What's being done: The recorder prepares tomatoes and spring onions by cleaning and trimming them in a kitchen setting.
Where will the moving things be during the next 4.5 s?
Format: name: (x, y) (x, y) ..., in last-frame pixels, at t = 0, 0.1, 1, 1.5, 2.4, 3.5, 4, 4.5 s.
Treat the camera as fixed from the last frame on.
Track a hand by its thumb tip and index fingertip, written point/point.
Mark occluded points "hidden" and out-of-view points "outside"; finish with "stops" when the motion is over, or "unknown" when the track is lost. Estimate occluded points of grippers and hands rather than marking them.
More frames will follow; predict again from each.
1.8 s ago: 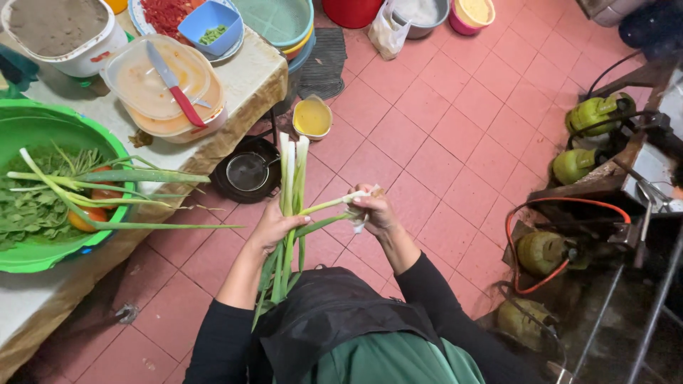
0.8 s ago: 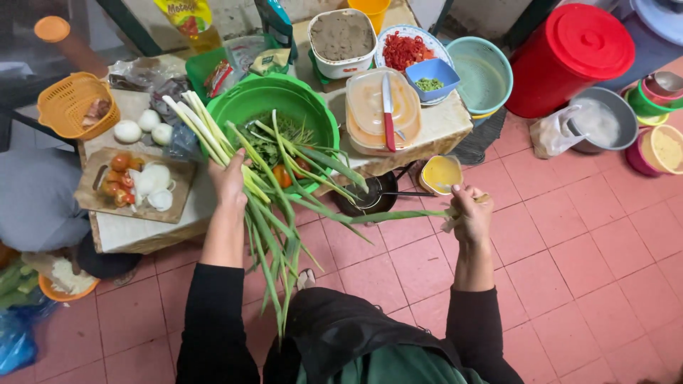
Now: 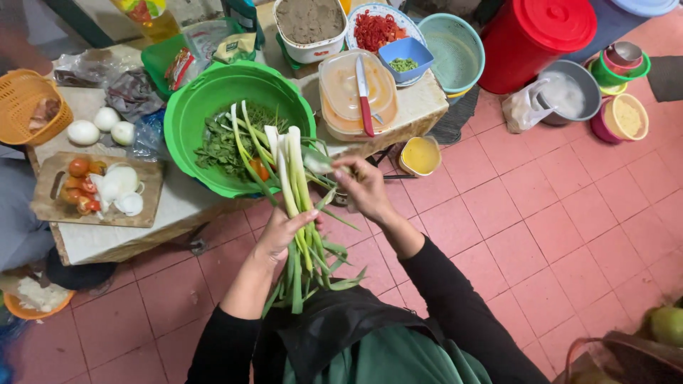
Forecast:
bunch of spring onions: (299, 213) (297, 211) (349, 220) (213, 286) (264, 208) (405, 248) (402, 255) (400, 256)
spring onion trimmings: (336, 187) (338, 197) (432, 219) (428, 84) (302, 200) (450, 243) (448, 237) (454, 253)
left hand: (316, 213)/(315, 210) (316, 212)/(314, 208) (364, 217)/(364, 213) (214, 265)/(214, 259) (271, 198)/(273, 186) (415, 247)/(419, 238) (405, 244)/(417, 238) (404, 243)/(423, 236)
right hand: (341, 168)/(342, 159) (342, 191)/(336, 183) (435, 204)/(421, 193) (437, 57)/(430, 73) (279, 183)/(278, 183) (443, 225)/(439, 223) (431, 224)/(436, 223) (453, 241)/(445, 233)

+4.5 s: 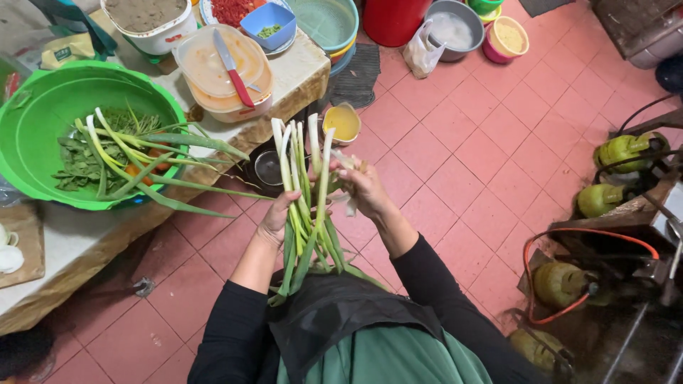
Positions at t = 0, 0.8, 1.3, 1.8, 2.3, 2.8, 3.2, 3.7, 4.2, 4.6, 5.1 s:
bunch of spring onions: (303, 206) (298, 196) (310, 198) (306, 199) (292, 214) (299, 210) (308, 212) (303, 210) (317, 201) stops
spring onion trimmings: (346, 183) (342, 208) (344, 188) (336, 191) (400, 159) (375, 175) (343, 187) (380, 169) (339, 177) (343, 184) (356, 168)
left hand: (300, 191)/(321, 181) (302, 179)/(296, 162) (328, 197)/(318, 179) (320, 195)/(317, 181) (302, 218)/(304, 204) (306, 209)/(314, 198) (312, 205)/(326, 189) (312, 204)/(320, 196) (329, 198)/(303, 160) (327, 193)/(322, 172) (325, 193)/(323, 180)
right hand: (340, 172)/(332, 168) (321, 201)/(321, 200) (331, 178)/(333, 178) (324, 190)/(326, 188) (402, 136)/(400, 138) (360, 166)/(360, 160) (330, 180)/(330, 183) (376, 157)/(384, 164) (322, 173)/(320, 165) (329, 170)/(327, 168) (332, 160)/(340, 144)

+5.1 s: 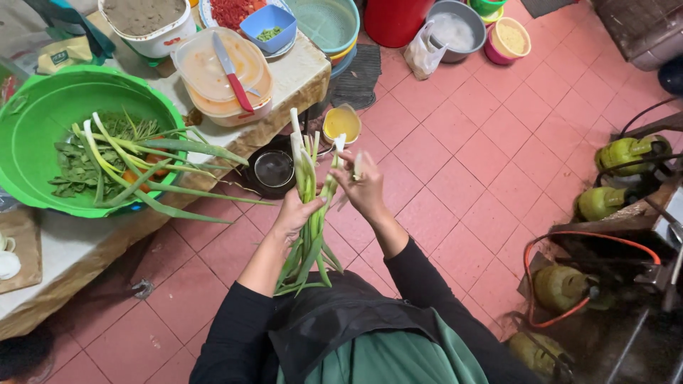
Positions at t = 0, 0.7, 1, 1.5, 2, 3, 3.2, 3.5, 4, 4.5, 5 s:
bunch of spring onions: (312, 208) (299, 216) (291, 223) (289, 219) (129, 179) outside outside outside outside outside outside
spring onion trimmings: (355, 176) (362, 171) (364, 158) (335, 156) (354, 128) (82, 139) (83, 135) (80, 118) (222, 84) (220, 123) (133, 157)
left hand: (324, 200)/(322, 187) (314, 217)/(317, 206) (302, 224)/(310, 213) (299, 221)/(308, 211) (103, 160)/(86, 137) outside outside outside outside outside outside
right hand: (331, 169)/(339, 152) (336, 165)/(341, 167) (343, 144)/(343, 148) (320, 151)/(319, 157) (349, 88)/(349, 100) (44, 136)/(52, 135) (57, 126)/(63, 122) (50, 108)/(57, 111) (216, 41)/(217, 53) (209, 99)/(215, 104) (114, 144)/(100, 126)

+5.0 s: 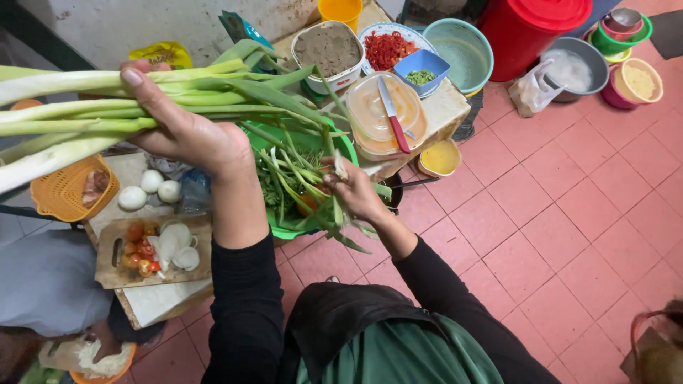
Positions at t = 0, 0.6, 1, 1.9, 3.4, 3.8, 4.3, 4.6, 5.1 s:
bunch of spring onions: (165, 101) (214, 106) (327, 114) (464, 139) (452, 156) (464, 165) (490, 180) (465, 164) (463, 167)
spring onion trimmings: (337, 197) (352, 208) (409, 210) (548, 227) (571, 265) (571, 244) (566, 249) (572, 252) (535, 235)
left hand: (130, 80)/(133, 75) (175, 90)/(176, 81) (297, 94)/(292, 91) (472, 115)/(435, 112) (459, 137)/(444, 135) (474, 146)/(450, 139) (498, 160)/(479, 152) (466, 143)/(457, 142) (464, 143)/(451, 128)
right hand: (325, 185)/(317, 169) (339, 187)/(339, 173) (394, 198)/(398, 181) (543, 195)/(557, 184) (571, 233)/(573, 242) (573, 221)/(570, 221) (593, 222)/(592, 228) (594, 213)/(583, 222) (520, 212)/(521, 196)

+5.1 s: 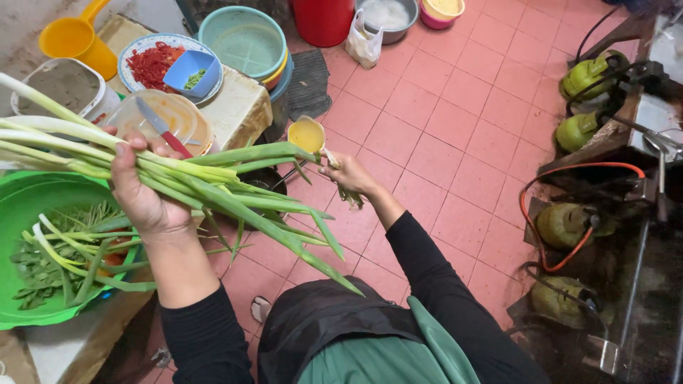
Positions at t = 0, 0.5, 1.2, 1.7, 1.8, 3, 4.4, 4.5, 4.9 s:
bunch of spring onions: (155, 169) (162, 172) (135, 149) (69, 193) (22, 226) (63, 236) (109, 231) (105, 229) (87, 232)
spring onion trimmings: (344, 183) (350, 185) (381, 219) (344, 229) (332, 208) (166, 227) (228, 206) (236, 196) (265, 214)
left hand: (120, 148)/(112, 137) (130, 151)/(118, 139) (75, 138)/(96, 141) outside/(19, 184) outside (110, 250)/(87, 193) (116, 245)/(107, 215) (116, 244)/(106, 214) (95, 251)/(75, 205)
right hand: (320, 169)/(316, 154) (344, 148)/(344, 158) (356, 196)/(350, 197) (333, 200)/(330, 206) (330, 173)/(328, 181) (164, 223)/(167, 217) (214, 181)/(215, 190) (224, 168)/(227, 179) (241, 197)/(249, 202)

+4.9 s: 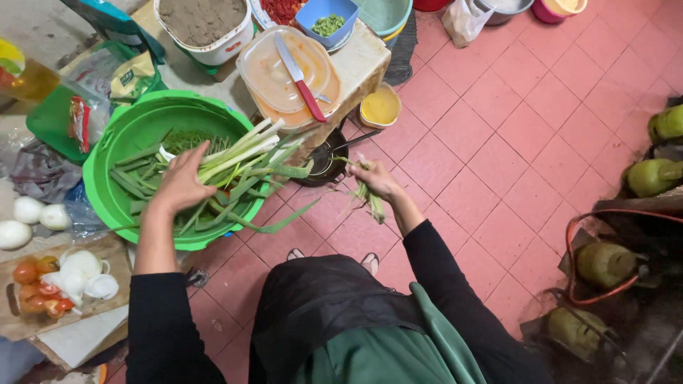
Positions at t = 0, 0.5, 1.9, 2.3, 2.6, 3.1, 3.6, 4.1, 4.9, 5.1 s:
spring onion trimmings: (369, 193) (350, 198) (360, 203) (343, 195) (375, 168) (360, 188) (373, 192) (368, 191) (302, 178) (272, 183)
large green plastic basin: (176, 170) (176, 170) (176, 170) (176, 170) (176, 170) (189, 164) (185, 162) (187, 166) stops
left hand: (214, 191)/(205, 141) (309, 196)/(314, 177) (287, 192)/(293, 184) (289, 197)/(296, 187) (288, 230)/(279, 188) (177, 226)/(149, 237) (148, 214)/(141, 227) (114, 210)/(112, 215) (81, 216)/(76, 205) (83, 216)/(75, 202)
right hand: (351, 170)/(355, 177) (330, 194)/(331, 191) (348, 184)/(344, 165) (338, 179)/(338, 173) (382, 141)/(377, 144) (362, 159)/(361, 164) (378, 168)/(375, 169) (370, 167)/(369, 169) (301, 149)/(299, 154) (260, 153)/(265, 159)

